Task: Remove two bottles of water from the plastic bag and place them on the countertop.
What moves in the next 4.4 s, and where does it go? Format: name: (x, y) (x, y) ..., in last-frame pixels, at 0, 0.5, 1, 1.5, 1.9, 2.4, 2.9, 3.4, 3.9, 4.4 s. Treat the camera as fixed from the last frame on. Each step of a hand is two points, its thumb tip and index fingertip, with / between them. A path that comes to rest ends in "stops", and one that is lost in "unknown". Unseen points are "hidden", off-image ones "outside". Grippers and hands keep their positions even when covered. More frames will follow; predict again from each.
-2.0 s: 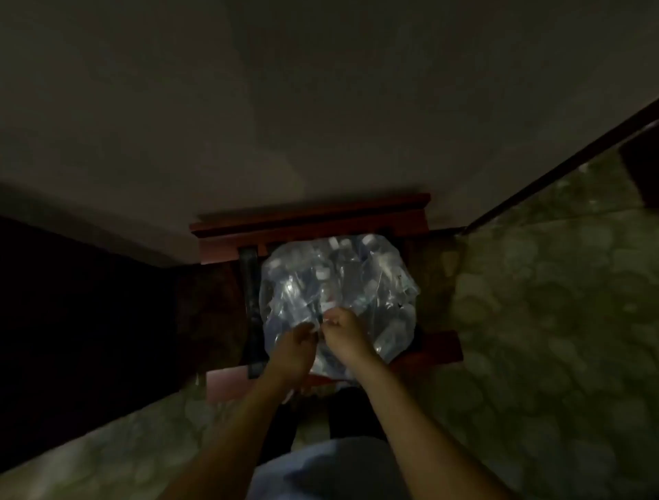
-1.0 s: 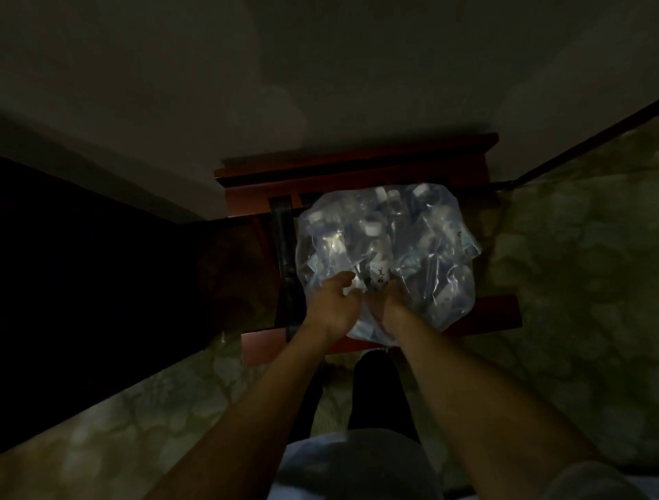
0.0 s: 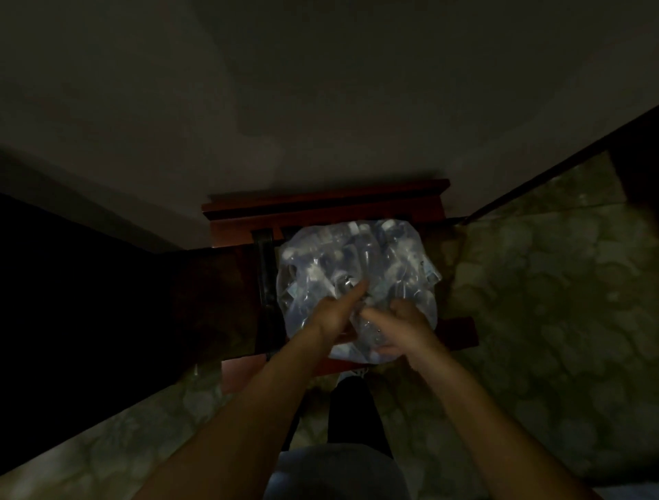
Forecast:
clear water bottle with white cap: (360, 312) (338, 304) (286, 297) (294, 293) (304, 279) (280, 231) (44, 146) hidden hidden hidden
clear water bottle with white cap: hidden hidden hidden (349, 302) (373, 298) (338, 226) (175, 97) hidden hidden hidden
left hand: (369, 280)/(369, 306) (351, 304)/(364, 310) (303, 284)/(303, 285) (310, 282)/(311, 285) (324, 270)/(326, 279) (302, 217)/(301, 229) outside/(43, 88) unknown
right hand: (357, 304)/(368, 312) (362, 275)/(364, 295) (321, 295)/(330, 286) (331, 315)/(346, 296) (352, 283)/(376, 283) (341, 226)/(347, 240) (144, 260)/(174, 163) unknown

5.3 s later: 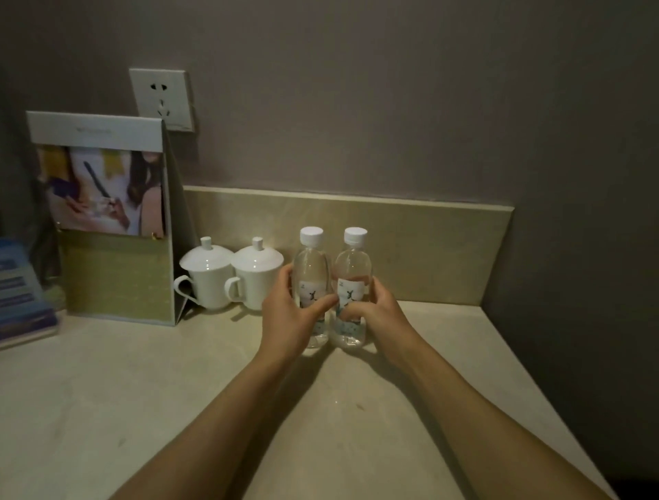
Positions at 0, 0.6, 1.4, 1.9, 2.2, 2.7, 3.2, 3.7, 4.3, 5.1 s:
clear water bottle with white cap: (311, 288) (310, 285) (305, 267) (302, 265) (301, 264) (299, 260) (297, 257) (297, 257) (297, 258) (301, 264)
clear water bottle with white cap: (352, 288) (350, 289) (341, 271) (339, 268) (337, 267) (335, 263) stops
left hand: (339, 298)/(311, 264) (327, 318)/(303, 299) (315, 297)/(304, 284) (312, 294)/(296, 283) (310, 293)/(293, 284) (306, 290)/(290, 285) (300, 288)/(289, 283) (302, 288)/(291, 283) (302, 289)/(291, 282) (383, 281)/(371, 291)
right hand: (343, 318)/(342, 283) (328, 323)/(359, 306) (323, 302)/(348, 290) (321, 301)/(343, 287) (319, 297)/(341, 285) (315, 292)/(338, 283) (315, 288)/(337, 281) (318, 288)/(336, 283) (318, 289)/(343, 284) (411, 284)/(410, 291)

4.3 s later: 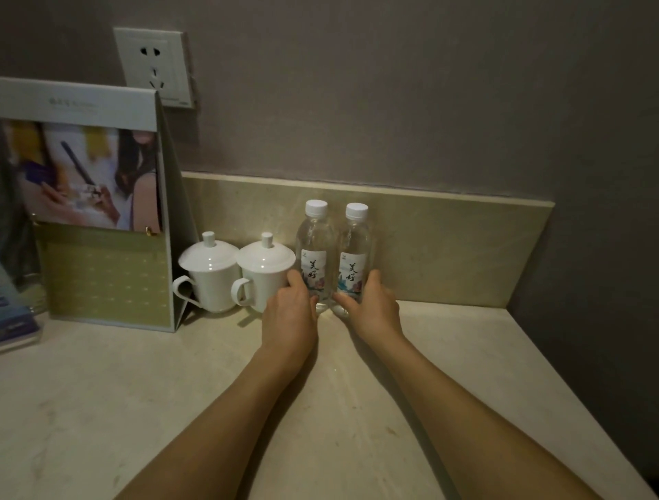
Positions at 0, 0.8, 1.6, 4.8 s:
clear water bottle with white cap: (314, 258) (323, 268) hidden hidden
left hand: (316, 292)/(304, 284) (418, 288)/(402, 299) outside outside
right hand: (335, 291)/(362, 286) (450, 292)/(448, 299) outside outside

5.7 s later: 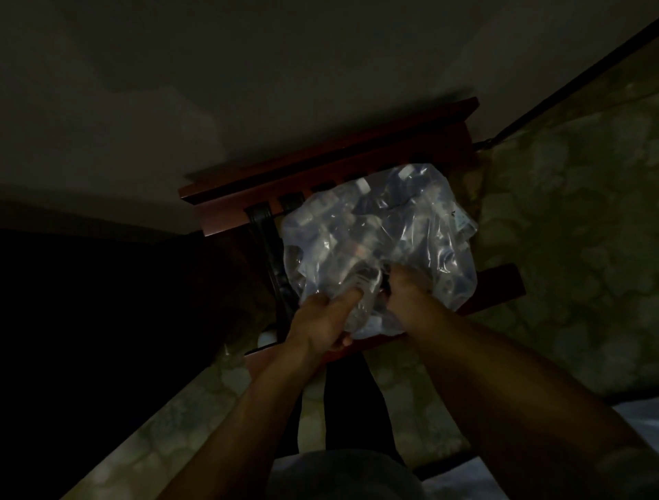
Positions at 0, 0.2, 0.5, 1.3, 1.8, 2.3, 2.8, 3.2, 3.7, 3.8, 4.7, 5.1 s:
clear water bottle with white cap: (355, 283) (357, 284) (357, 284) (363, 292) (353, 302) (278, 287) hidden hidden hidden hidden hidden hidden
clear water bottle with white cap: hidden hidden hidden (410, 282) (396, 291) (362, 255) outside hidden hidden hidden hidden hidden
left hand: (356, 285)/(353, 313) (356, 286)/(353, 311) (355, 285)/(352, 304) (369, 278)/(371, 296) (368, 279)/(368, 290) (308, 295)/(314, 296) unknown
right hand: (388, 266)/(387, 267) (377, 266)/(387, 265) (378, 270)/(386, 265) (400, 260)/(391, 286) (375, 264)/(392, 286) (352, 233)/(369, 264) outside/(62, 279) unknown

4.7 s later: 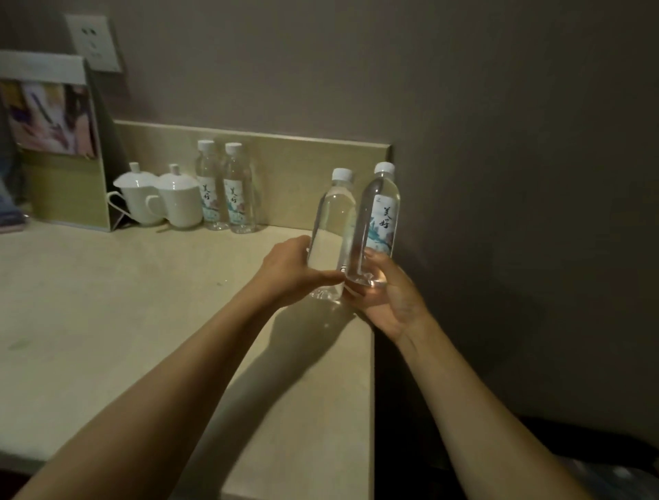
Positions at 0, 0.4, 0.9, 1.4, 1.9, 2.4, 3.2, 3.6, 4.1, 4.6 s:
clear water bottle with white cap: (333, 234) (302, 228) (256, 207) (255, 205) (255, 202) (254, 200) (258, 196) (259, 191) stops
clear water bottle with white cap: (376, 224) (340, 206) (293, 216) (293, 213) (291, 212) (292, 208) (291, 202) (292, 197) stops
left hand: (347, 274)/(326, 249) (331, 261)/(307, 237) (271, 235)/(271, 218) (267, 231)/(252, 209) (270, 226)/(251, 210) (262, 218)/(254, 207) (263, 223)/(249, 214) (265, 218)/(255, 209) stops
right hand: (361, 254)/(350, 243) (322, 243)/(328, 228) (270, 248)/(285, 235) (267, 245)/(296, 229) (269, 241)/(298, 233) (270, 237)/(297, 227) (273, 224)/(297, 217) (274, 218)/(296, 212) (276, 215)/(299, 211) (278, 214)/(301, 211)

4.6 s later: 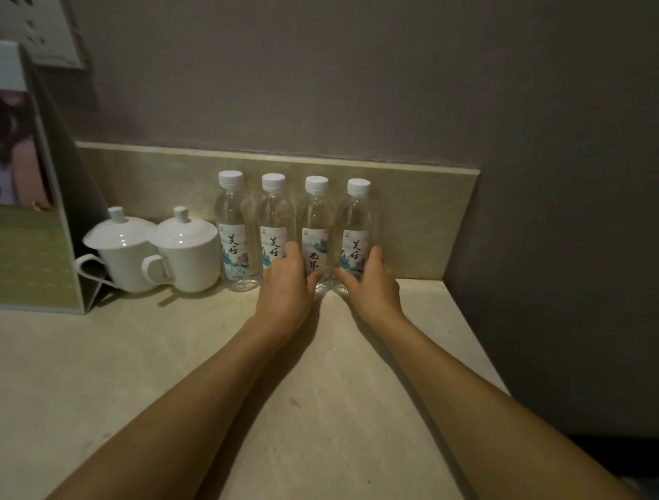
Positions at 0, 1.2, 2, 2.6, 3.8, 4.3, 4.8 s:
left hand: (320, 271)/(303, 259) (355, 278)/(363, 294) outside outside unknown
right hand: (334, 267)/(361, 259) (393, 283)/(396, 283) outside outside outside outside outside

